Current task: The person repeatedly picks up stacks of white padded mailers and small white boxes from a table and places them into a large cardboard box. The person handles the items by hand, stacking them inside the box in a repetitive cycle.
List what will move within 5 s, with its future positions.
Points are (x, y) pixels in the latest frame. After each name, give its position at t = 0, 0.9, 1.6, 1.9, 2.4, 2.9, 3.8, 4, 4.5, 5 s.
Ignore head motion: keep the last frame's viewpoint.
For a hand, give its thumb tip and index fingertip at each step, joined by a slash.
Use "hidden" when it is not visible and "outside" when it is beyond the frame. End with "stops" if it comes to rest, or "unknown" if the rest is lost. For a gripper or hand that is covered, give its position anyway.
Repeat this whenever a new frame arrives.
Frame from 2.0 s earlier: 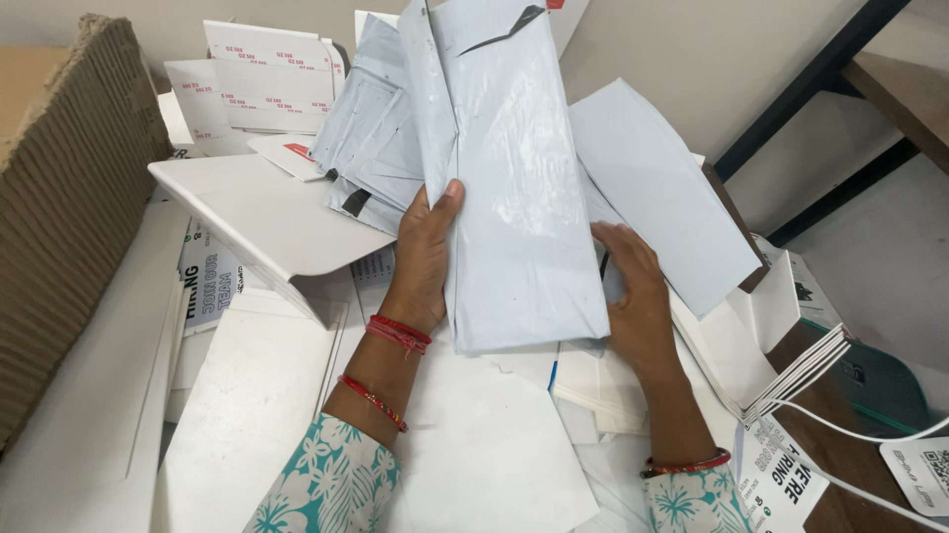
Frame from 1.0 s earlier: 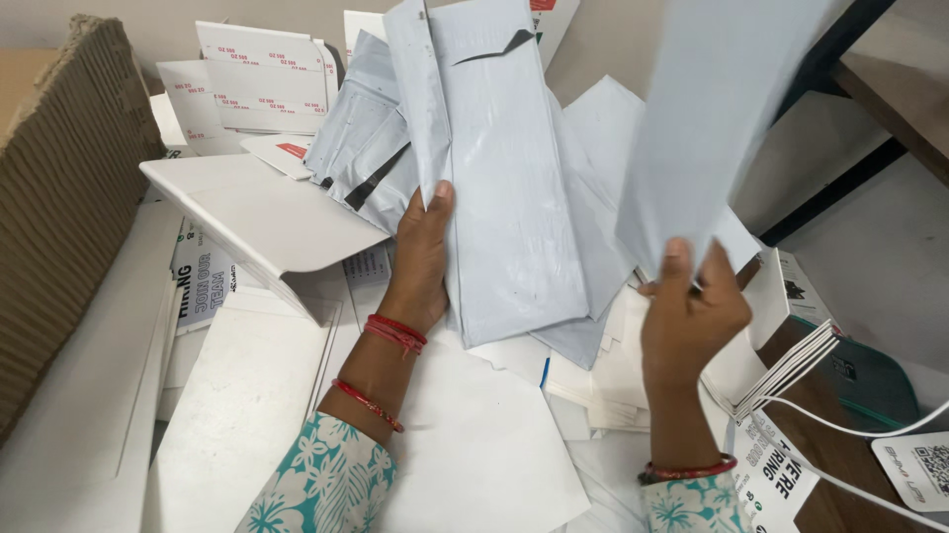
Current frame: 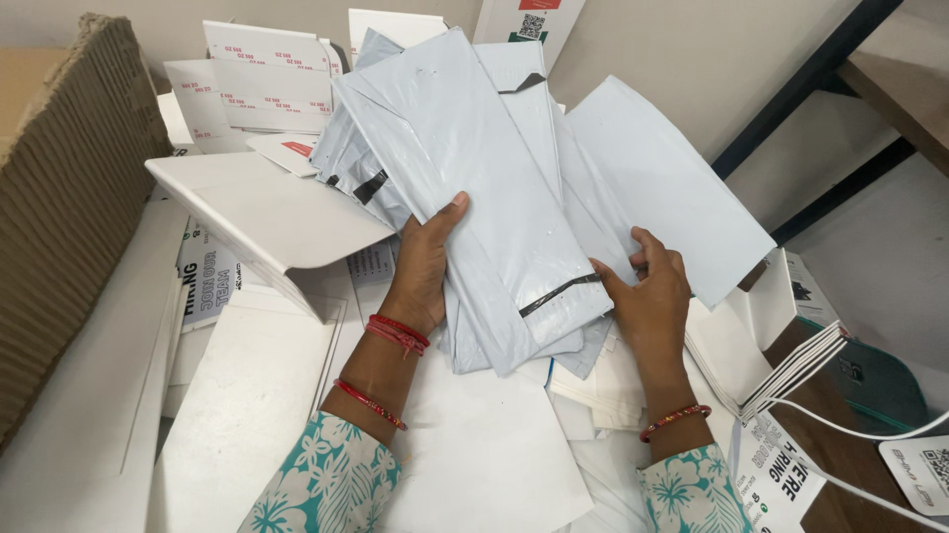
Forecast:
stack of pale grey mailers: (519, 222) (510, 236) (658, 148) (726, 148) (716, 152) (606, 153) hidden hidden outside outside
plain pale grey mailer: (596, 215) (618, 153) (712, 129) (761, 135) (743, 158) (626, 161) hidden hidden outside outside
left hand: (464, 195)/(459, 189) (468, 190)/(470, 198) (519, 178)/(465, 111) (573, 219)/(566, 149) (517, 229)/(542, 244) (532, 242)/(505, 265) unknown
right hand: (590, 264)/(636, 233) (648, 247)/(638, 251) (645, 255)/(665, 218) (641, 270)/(666, 232) (612, 275)/(635, 242) (565, 276)/(585, 251) unknown

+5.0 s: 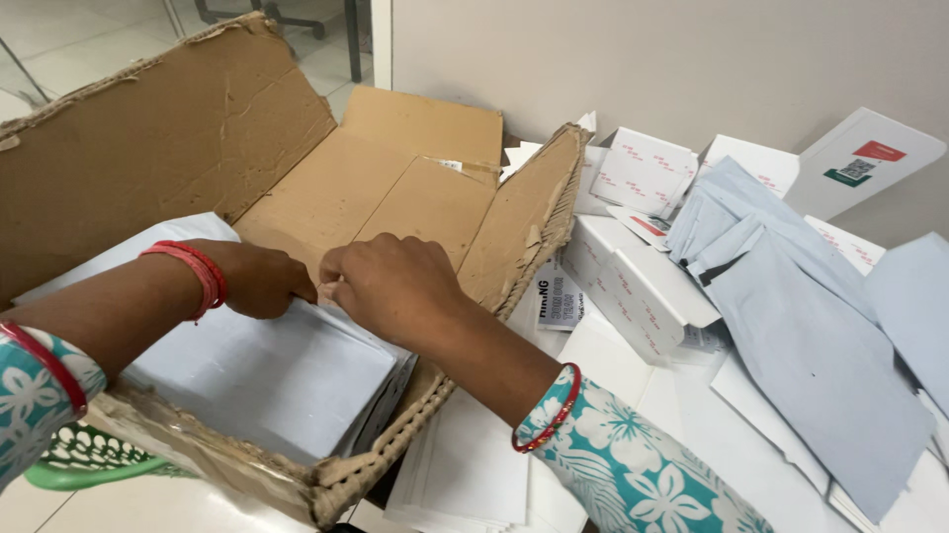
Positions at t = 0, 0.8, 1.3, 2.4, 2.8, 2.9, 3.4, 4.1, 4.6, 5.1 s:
stack of pale grey mailers: (237, 348) (386, 322) hidden hidden hidden hidden hidden hidden hidden hidden
plain pale grey mailer: (237, 348) (385, 322) hidden hidden hidden hidden hidden hidden hidden hidden
wide pale grey mailer with black strip: (816, 363) (828, 338) (800, 344) (753, 223) (797, 220) (801, 215) (757, 248) (723, 274) (759, 287) (746, 232)
pale grey mailer with QR label: hidden hidden hidden (810, 344) (892, 341) outside (802, 246) (764, 215) (814, 248) (782, 233)
creased pale grey mailer with black strip: hidden hidden hidden hidden hidden hidden (898, 297) (831, 345) (928, 366) outside
left hand: (261, 298)/(298, 304) (797, 353)/(800, 333) (803, 347)/(808, 330) (741, 240)/(731, 237) (776, 234)/(764, 222) (783, 241)/(751, 222) (807, 272)/(770, 241) (737, 225)/(725, 210) (775, 224)/(770, 217) (785, 240)/(736, 219)
right hand: (332, 288)/(331, 283) (898, 305)/(884, 300) (844, 357)/(874, 356) (812, 393)/(842, 335) outside outside (841, 346)/(852, 325) (865, 351)/(859, 338) outside outside

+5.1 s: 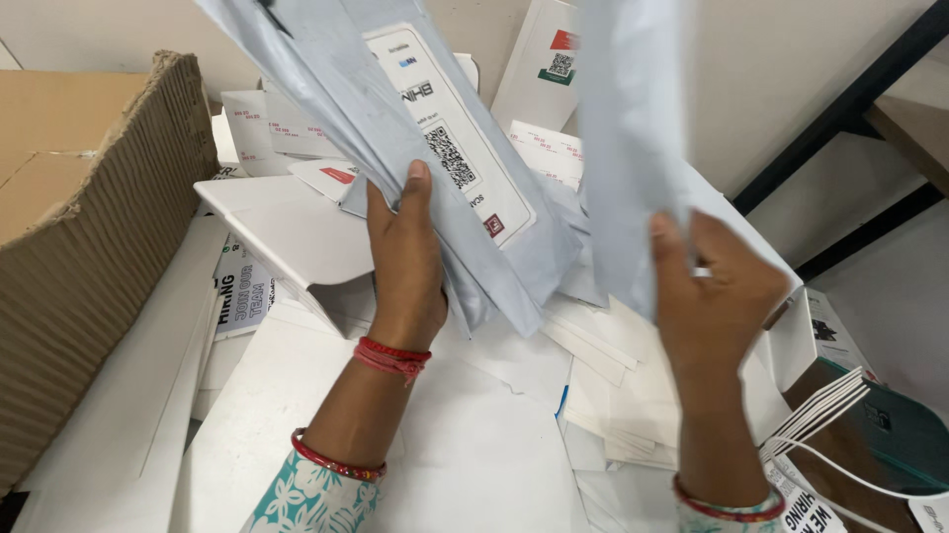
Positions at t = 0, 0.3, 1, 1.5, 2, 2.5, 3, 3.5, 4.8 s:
wide pale grey mailer with black strip: (378, 163) (422, 202) (335, 228) (379, 212) (421, 194) (539, 167) (527, 150) (567, 164) hidden
creased pale grey mailer with black strip: (638, 148) (429, 151) (358, 148) (423, 169) hidden hidden hidden hidden hidden
narrow pale grey mailer with black strip: (571, 244) (571, 244) (574, 226) (660, 140) (478, 180) (676, 151) (665, 164) (712, 164) (72, 46)
left hand: (419, 163)/(401, 149) (476, 194)/(430, 166) (308, 146)/(286, 128) (393, 155)/(360, 132) (455, 191)/(444, 171) (560, 248)/(544, 175) (558, 232)/(518, 185) (565, 260)/(540, 246) outside
right hand: (657, 224)/(663, 235) (506, 295)/(514, 270) (592, 262)/(592, 250) (705, 219)/(704, 213) (489, 310)/(494, 291) (654, 221)/(661, 183) (640, 226)/(670, 177) (668, 229)/(670, 207) outside

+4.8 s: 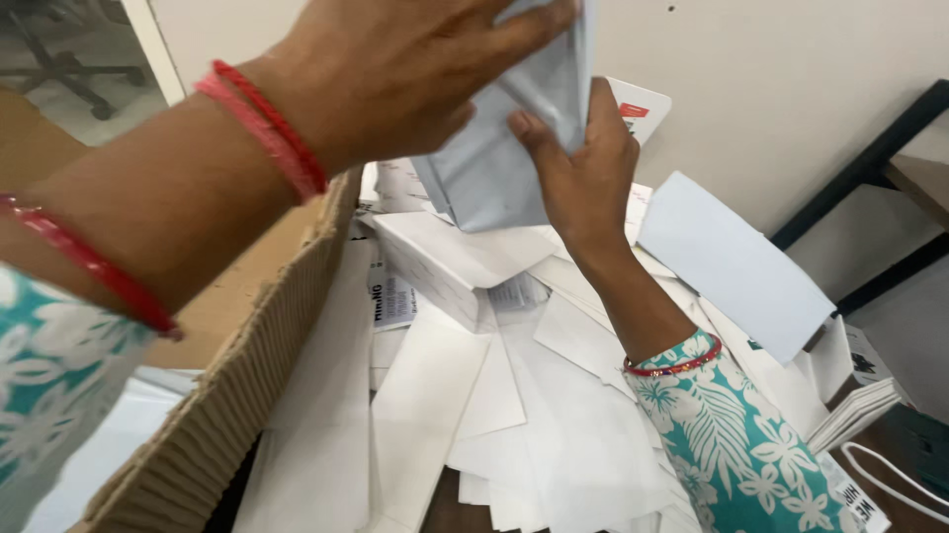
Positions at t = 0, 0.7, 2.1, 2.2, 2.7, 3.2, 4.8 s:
narrow pale grey mailer with black strip: (504, 141) outside hidden hidden hidden hidden outside
smooth pale blue-grey mailer: (734, 264) (734, 264) (734, 267) (734, 263) (743, 259) (657, 238) (50, 162)
left hand: (474, 86)/(571, 24) outside/(19, 343) (680, 320)/(667, 291) (676, 310)/(661, 285) (677, 299)/(659, 283) (595, 248)/(618, 256) outside
right hand: (512, 107)/(548, 93) (36, 393)/(59, 353) (787, 298)/(844, 292) (786, 293)/(842, 294) (807, 262)/(806, 258) (613, 318)/(611, 283) (164, 111)/(130, 26)

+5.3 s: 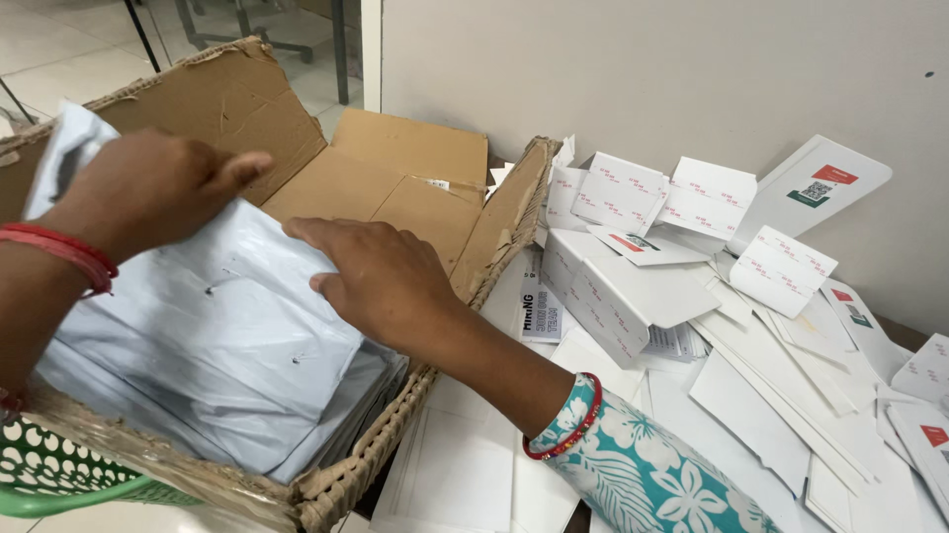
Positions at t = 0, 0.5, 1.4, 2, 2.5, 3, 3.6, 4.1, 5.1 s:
smooth pale blue-grey mailer: (208, 296) (229, 364) (341, 346) hidden hidden hidden hidden hidden hidden
white L-shaped QR stand: (638, 284) (638, 284) (637, 274) (841, 304) (801, 308) (788, 310) (806, 333) (786, 322) (774, 348)
white L-shaped QR stand: hidden hidden hidden (662, 272) (624, 270) (623, 269) (851, 303) (818, 303) (798, 332)
white L-shaped QR stand: (875, 341) (875, 341) (875, 341) (875, 341) (875, 341) (875, 341) (875, 341) (875, 341) (795, 284)
left hand: (255, 172)/(213, 203) (268, 303)/(262, 282) (658, 320)/(651, 284) (855, 316)/(831, 307) (675, 301)/(674, 298) (662, 279)/(664, 284) (813, 334)/(795, 305) (778, 331)/(767, 314) (755, 291)/(766, 300)
right hand: (311, 286)/(285, 223) (341, 273)/(339, 255) (743, 361)/(740, 351) (898, 368)/(833, 336) (840, 369)/(825, 351) (837, 372)/(824, 360) (837, 362)/(820, 330) (922, 341)/(924, 317) (822, 325)/(941, 303)

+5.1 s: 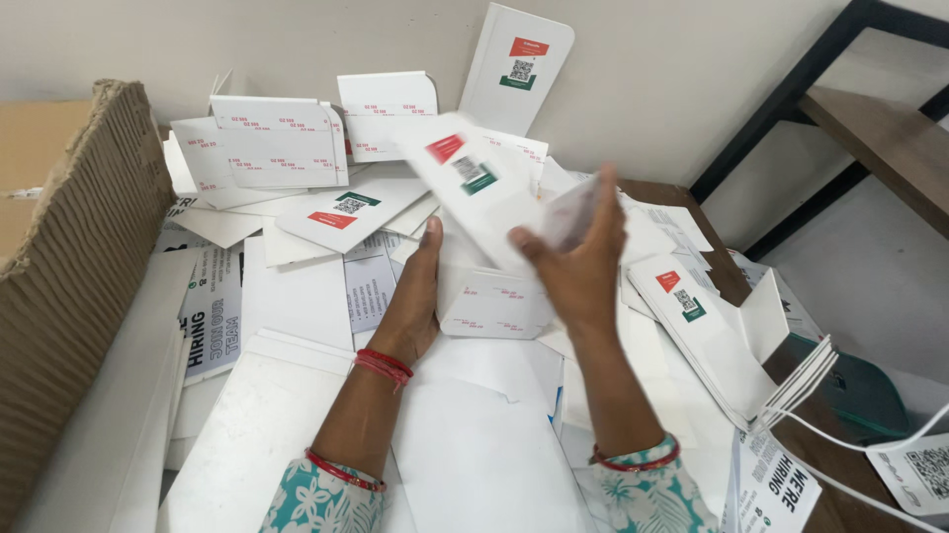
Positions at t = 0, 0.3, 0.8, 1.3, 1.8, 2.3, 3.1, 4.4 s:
white L-shaped QR stand: (489, 274) (486, 280) (426, 243) (429, 241) (468, 259) (457, 242) (480, 247) (474, 249)
white L-shaped QR stand: (482, 259) (487, 268) (420, 228) (423, 231) (467, 250) (457, 234) (476, 226) (474, 242)
white L-shaped QR stand: (497, 192) (467, 219) (390, 200) (404, 202) (465, 240) (456, 227) (473, 208) (474, 234)
white L-shaped QR stand: (519, 155) (519, 155) (519, 155) (540, 189) (458, 196) (453, 209) (468, 190) (470, 224)
white L-shaped QR stand: (517, 71) (517, 71) (517, 71) (517, 71) (517, 71) (517, 71) (570, 152) (587, 219)
left hand: (435, 222)/(467, 223) (472, 256)/(466, 235) (406, 238)/(418, 209) (392, 228)/(407, 200) (409, 208)/(462, 214) (441, 227)/(443, 217) (468, 235)/(457, 223) (450, 234)/(448, 220)
right hand: (514, 237)/(609, 177) (566, 246)/(548, 246) (555, 197)/(585, 171) (567, 190)/(565, 178) (538, 224)/(508, 244) (571, 206)/(540, 210) (554, 157)/(613, 133) (617, 219)/(658, 162)

